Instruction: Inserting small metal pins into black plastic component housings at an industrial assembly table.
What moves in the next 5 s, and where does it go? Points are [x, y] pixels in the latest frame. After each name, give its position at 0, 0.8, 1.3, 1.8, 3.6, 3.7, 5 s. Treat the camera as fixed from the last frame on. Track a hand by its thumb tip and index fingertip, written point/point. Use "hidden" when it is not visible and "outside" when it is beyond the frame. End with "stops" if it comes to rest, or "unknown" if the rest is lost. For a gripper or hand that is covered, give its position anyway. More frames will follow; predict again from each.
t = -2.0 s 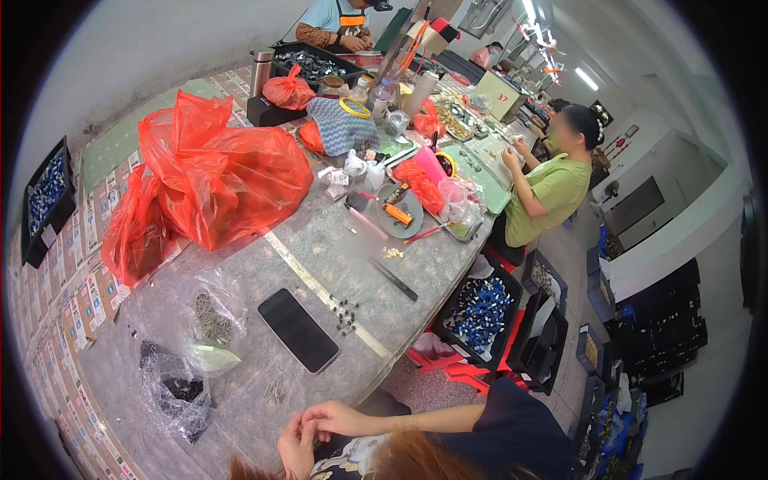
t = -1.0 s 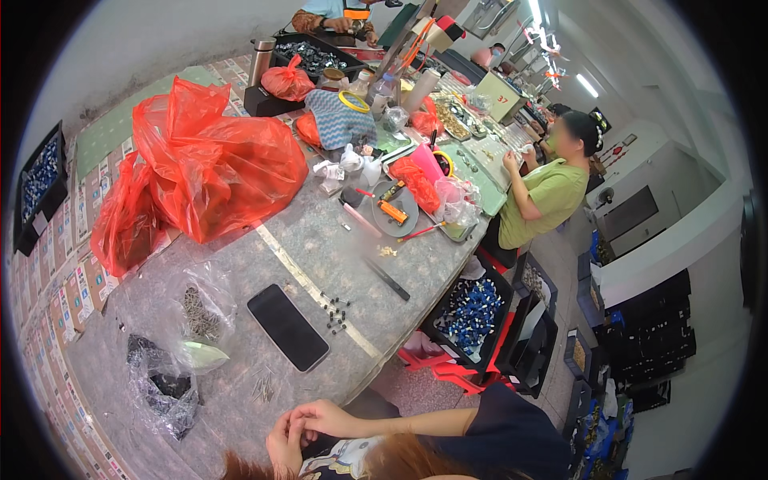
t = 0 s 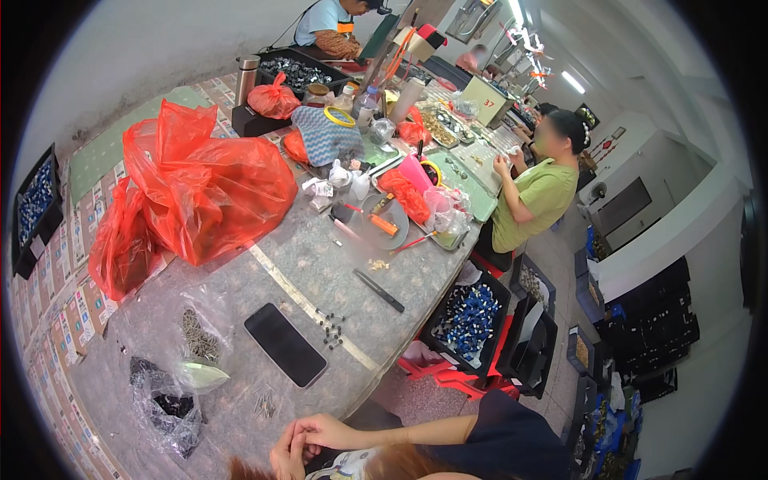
left hand: [301, 434]/[303, 424] [297, 432]/[296, 419] [299, 432]/[297, 420] [218, 227]/[211, 179] [260, 387]/[258, 364] [252, 241]/[248, 203] [269, 436]/[264, 425]
right hand: [298, 437]/[295, 440] [295, 434]/[294, 437] [295, 432]/[295, 436] [296, 449]/[296, 450] [296, 433]/[295, 435] [307, 424]/[305, 426] [288, 429]/[289, 432]

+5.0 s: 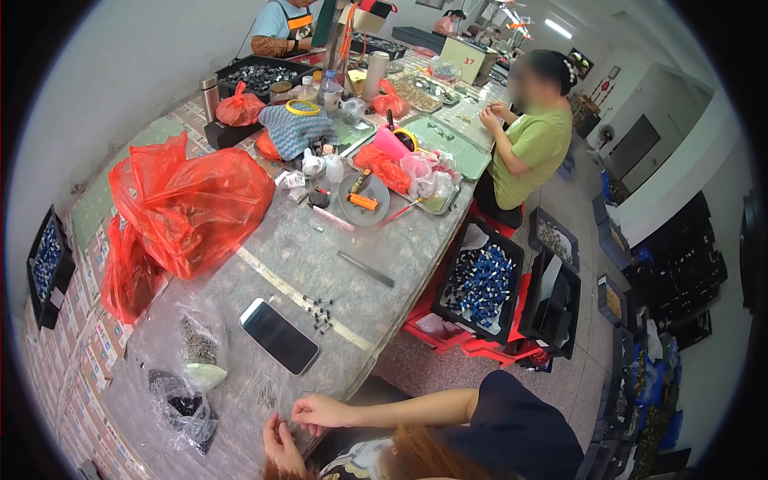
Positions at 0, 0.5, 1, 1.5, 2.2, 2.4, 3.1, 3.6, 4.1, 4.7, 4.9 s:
metal pin with black plastic end pieces: [286, 421] [293, 428] [292, 418] [292, 407] [312, 420] [327, 417] hidden hidden hidden hidden hidden
left hand: [282, 423]/[277, 413] [295, 430]/[294, 424] [292, 413]/[298, 412] [296, 417]/[287, 408] [314, 424]/[306, 422] [324, 423]/[323, 420] [325, 428]/[328, 421] [328, 429]/[332, 422] [330, 431]/[337, 427] [331, 441]/[335, 436] [325, 438]/[330, 435]
right hand: [296, 414]/[298, 418] [297, 418]/[297, 425] [307, 409]/[297, 403] [299, 396]/[288, 395] [316, 407]/[307, 397] [325, 413]/[316, 398] [326, 431]/[320, 421] [327, 431]/[322, 426] [328, 434]/[324, 427] [316, 441]/[315, 435] [315, 439]/[314, 434]

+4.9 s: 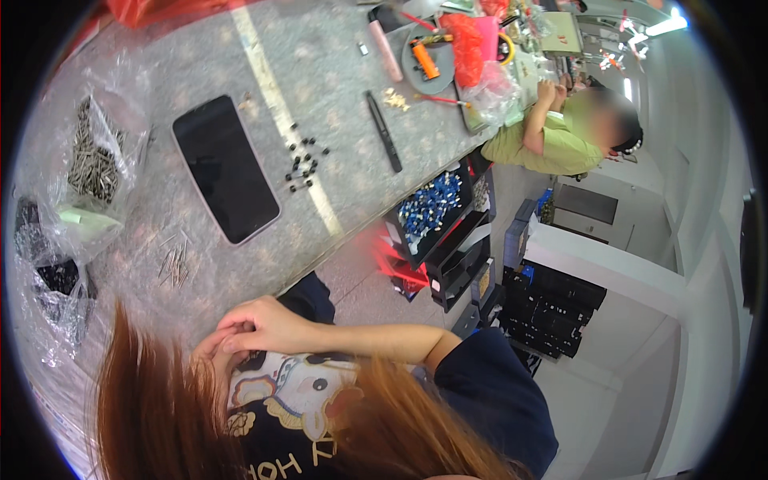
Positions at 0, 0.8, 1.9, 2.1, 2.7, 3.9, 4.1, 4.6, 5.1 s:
metal pin with black plastic end pieces: hidden [214, 338] [243, 330] [245, 329] [232, 317] hidden hidden hidden hidden
left hand: [233, 336]/[235, 328] [208, 341]/[206, 327] [242, 350]/[233, 334] [241, 347]/[234, 332] [230, 332]/[224, 310] [235, 322]/[235, 305] [236, 323]/[235, 304] [231, 318]/[231, 300] [228, 317]/[225, 295]
right hand: [230, 348]/[224, 335] [231, 337]/[217, 329] [258, 320]/[240, 312] [262, 324]/[243, 318] [241, 312]/[233, 311] [232, 327]/[231, 333] [231, 327]/[230, 333] [228, 323]/[228, 330] [226, 323]/[224, 326]

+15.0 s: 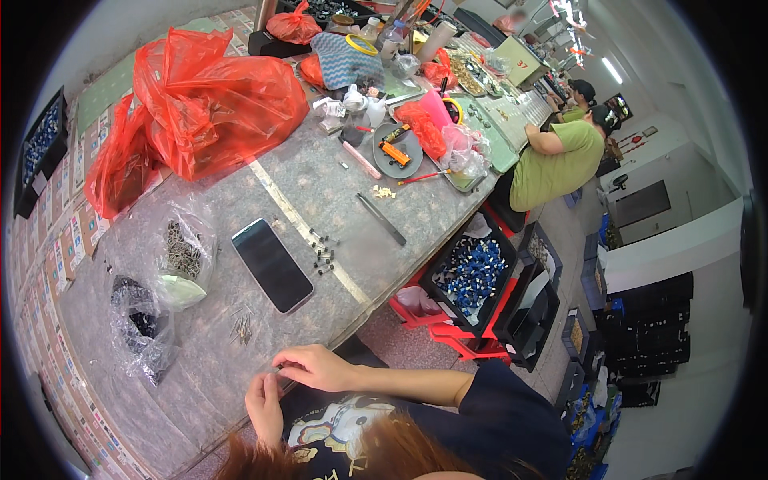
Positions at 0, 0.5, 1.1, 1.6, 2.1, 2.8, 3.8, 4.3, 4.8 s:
left hand: [270, 375]/[279, 380] [271, 375]/[279, 380] [269, 374]/[278, 380] [263, 368]/[273, 376] [261, 369]/[266, 357] [262, 367]/[271, 376] [270, 369]/[275, 379] [287, 370]/[285, 368] [286, 368]/[284, 371]
right hand: [286, 371]/[279, 362] [285, 371]/[279, 362] [284, 371]/[277, 360] [282, 371]/[278, 361] [279, 369]/[274, 360] [282, 369]/[275, 361] [272, 361]/[268, 358] [281, 360]/[280, 361] [289, 357]/[286, 353]

